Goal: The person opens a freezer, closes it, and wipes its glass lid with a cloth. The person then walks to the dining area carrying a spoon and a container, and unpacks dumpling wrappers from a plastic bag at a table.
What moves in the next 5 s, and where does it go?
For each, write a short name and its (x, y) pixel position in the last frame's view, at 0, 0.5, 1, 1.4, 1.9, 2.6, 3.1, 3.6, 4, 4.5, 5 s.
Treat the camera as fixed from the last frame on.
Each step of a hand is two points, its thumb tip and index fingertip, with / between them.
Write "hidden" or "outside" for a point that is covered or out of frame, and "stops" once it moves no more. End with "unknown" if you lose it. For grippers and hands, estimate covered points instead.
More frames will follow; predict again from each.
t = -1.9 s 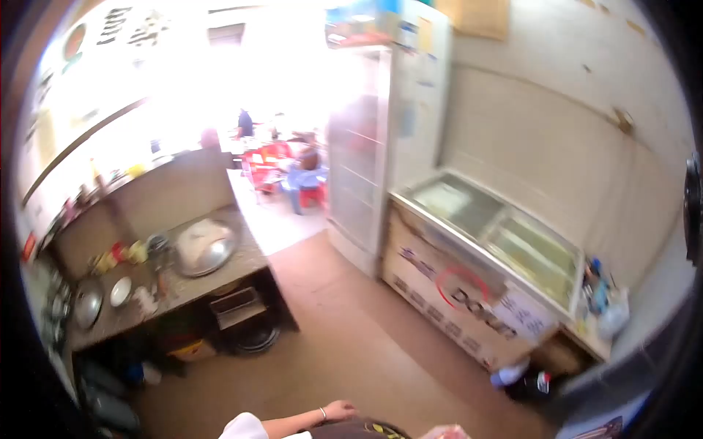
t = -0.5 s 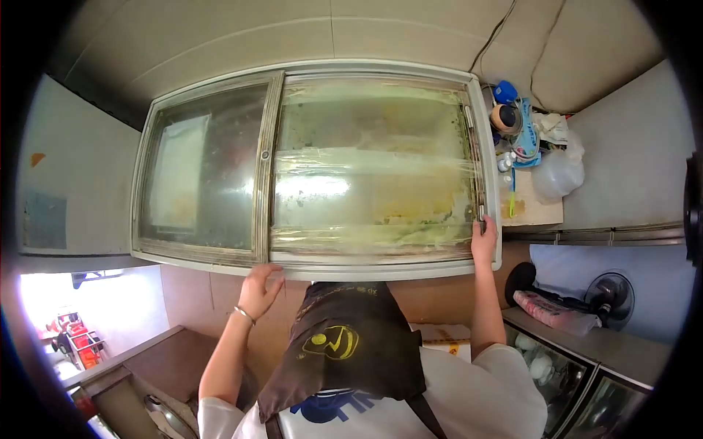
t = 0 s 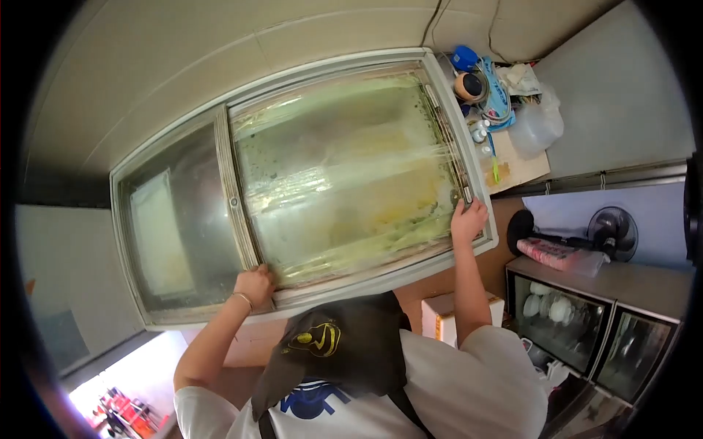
taped yellowish sliding glass freezer lid: (347, 178) (329, 173) (237, 203) (218, 212) (214, 220) stops
long-handled metal spoon: hidden hidden hidden hidden hidden (336, 208) (335, 202) (333, 202) (337, 206) (342, 205) (288, 243)
left hand: (270, 288)/(265, 283) (271, 288)/(268, 283) (270, 287)/(267, 283) (272, 284)/(269, 278) (266, 258)/(248, 237) unknown
right hand: (462, 202)/(475, 198) (436, 210)/(446, 208) (321, 258)/(325, 243) (301, 267)/(299, 252) (343, 229)/(343, 230) (339, 219)/(345, 212) (341, 208)/(345, 211) (345, 213)/(347, 211) (349, 219)/(347, 211) (352, 220)/(351, 211) (300, 266)/(293, 256)

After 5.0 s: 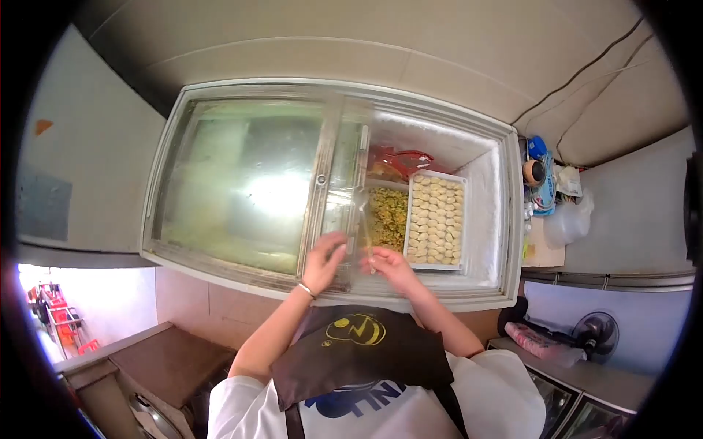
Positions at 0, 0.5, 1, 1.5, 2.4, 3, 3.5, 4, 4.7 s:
taped yellowish sliding glass freezer lid: (267, 189) (267, 189) (256, 175) (333, 198) (413, 203) (417, 200) (424, 199) (420, 206) (420, 206)
long-handled metal spoon: (367, 236) (333, 267) (335, 262) (331, 261) (338, 254) (330, 248) (331, 250) (298, 300) (228, 429)
left hand: (340, 250)/(339, 239) (332, 267)/(336, 267) (336, 271)/(335, 269) (336, 269)/(335, 269) (341, 258)/(342, 258) (338, 253)/(338, 254) (338, 256)/(339, 257) (305, 305)/(305, 303) (226, 428)/(227, 425)
right hand: (370, 261)/(363, 250) (357, 250)/(361, 244) (344, 248)/(345, 246) (431, 257)/(431, 254) (488, 254)/(490, 260) (499, 255)/(497, 259) (505, 256)/(506, 262) (526, 251)/(525, 253) (244, 336)/(242, 322)

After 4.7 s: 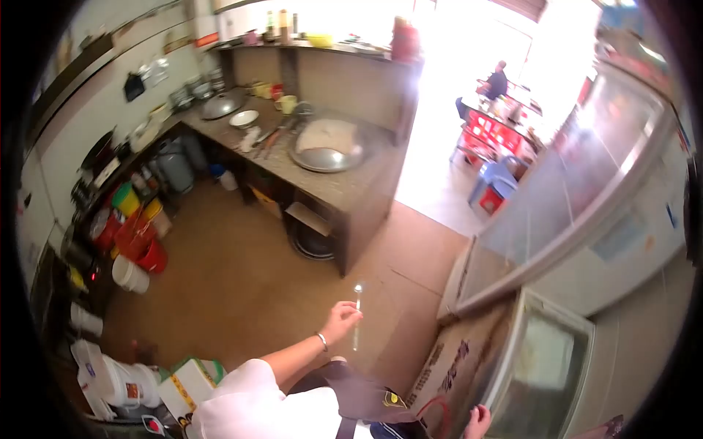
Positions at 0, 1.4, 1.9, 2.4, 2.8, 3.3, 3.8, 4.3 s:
long-handled metal spoon: (357, 316) (194, 195) (244, 202) (326, 213) (414, 224) (489, 276) (520, 294) (543, 313)
beige wiping cloth: (249, 138) (233, 110) (271, 127) (361, 171) (472, 408) (523, 418) (595, 330) (551, 414)
left hand: (361, 317)/(362, 318) (198, 194)/(200, 199) unknown
right hand: (474, 407)/(478, 403) (249, 143)/(255, 137) unknown

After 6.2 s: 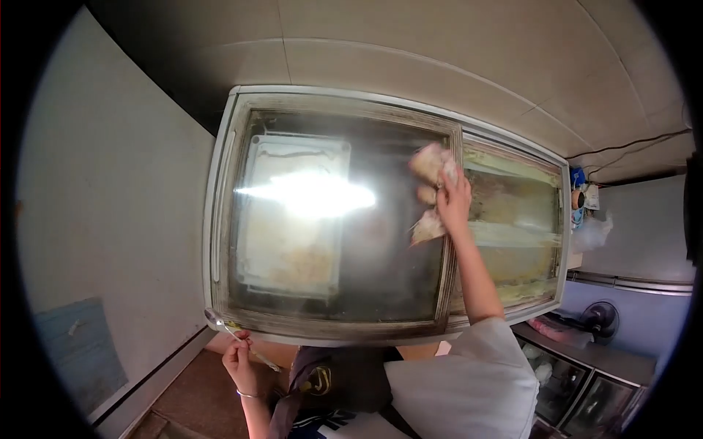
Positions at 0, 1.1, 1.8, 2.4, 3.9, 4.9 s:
long-handled metal spoon: (241, 340) (238, 353) (229, 353) (235, 361) (242, 377) (376, 385)
beige wiping cloth: (434, 184) (375, 123) (242, 275) (346, 308) (361, 322) (555, 312)
left hand: (243, 342)/(248, 344) (240, 354)/(246, 359) (237, 360)/(242, 361) (235, 364)/(239, 360) (241, 378)/(246, 374) (376, 392)/(380, 382)
right hand: (435, 197)/(438, 179) (359, 106)/(382, 96) (239, 284)/(219, 270) (344, 323)/(350, 303) (375, 309)/(371, 295) (540, 316)/(546, 306)

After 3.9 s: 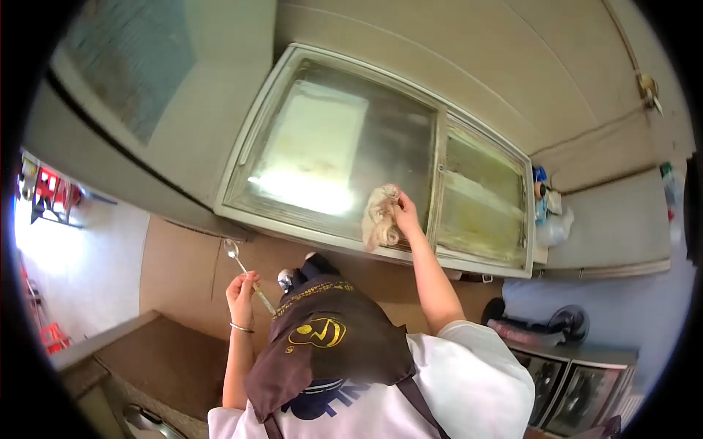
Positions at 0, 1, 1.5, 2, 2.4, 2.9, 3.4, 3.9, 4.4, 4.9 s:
long-handled metal spoon: (249, 278) (413, 230) (448, 208) (445, 215) (439, 205) (438, 212) (423, 227) (426, 246) (416, 261) (405, 291)
beige wiping cloth: (381, 216) (523, 260) (471, 221) (500, 187) (507, 190) (453, 135) (509, 196) (443, 217) (517, 260) (444, 218)
left hand: (249, 277)/(254, 276) (415, 235)/(414, 234) (449, 205)/(447, 209) (447, 211)/(443, 212) (440, 206)/(440, 209) (439, 211)/(439, 214) (424, 230)/(425, 231) (425, 246)/(428, 246) (415, 262)/(418, 263) (406, 292)/(406, 290)
right hand: (396, 199)/(392, 189) (517, 260)/(521, 251) (482, 227)/(487, 215) (501, 192)/(504, 186) (509, 194)/(515, 187) (458, 147)/(458, 135) (514, 200)/(514, 192) (458, 232)/(454, 223) (515, 266)/(520, 253) (446, 240)/(455, 213)

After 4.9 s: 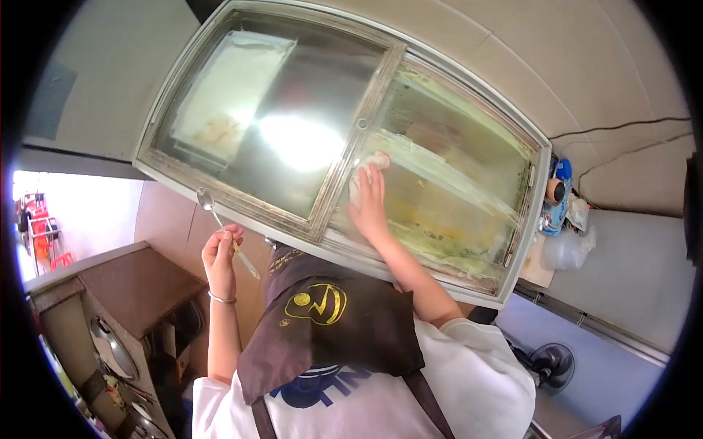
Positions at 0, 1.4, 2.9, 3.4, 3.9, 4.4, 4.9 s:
long-handled metal spoon: (227, 234) (238, 235) (216, 240) (206, 210) (273, 150) (277, 137) (275, 137)
beige wiping cloth: (368, 176) (450, 192) (315, 173) (292, 188) stops
left hand: (226, 234)/(234, 234) (236, 234)/(243, 231) (214, 240)/(222, 235) (203, 210)/(213, 210) (276, 155)/(278, 158) (280, 142)/(286, 143) (281, 141)/(286, 150)
right hand: (352, 202)/(366, 169) (460, 188)/(462, 170) (306, 174)/(309, 167) (417, 183)/(444, 174) (535, 187)/(549, 197) (533, 186)/(549, 190) (532, 189)/(546, 191)

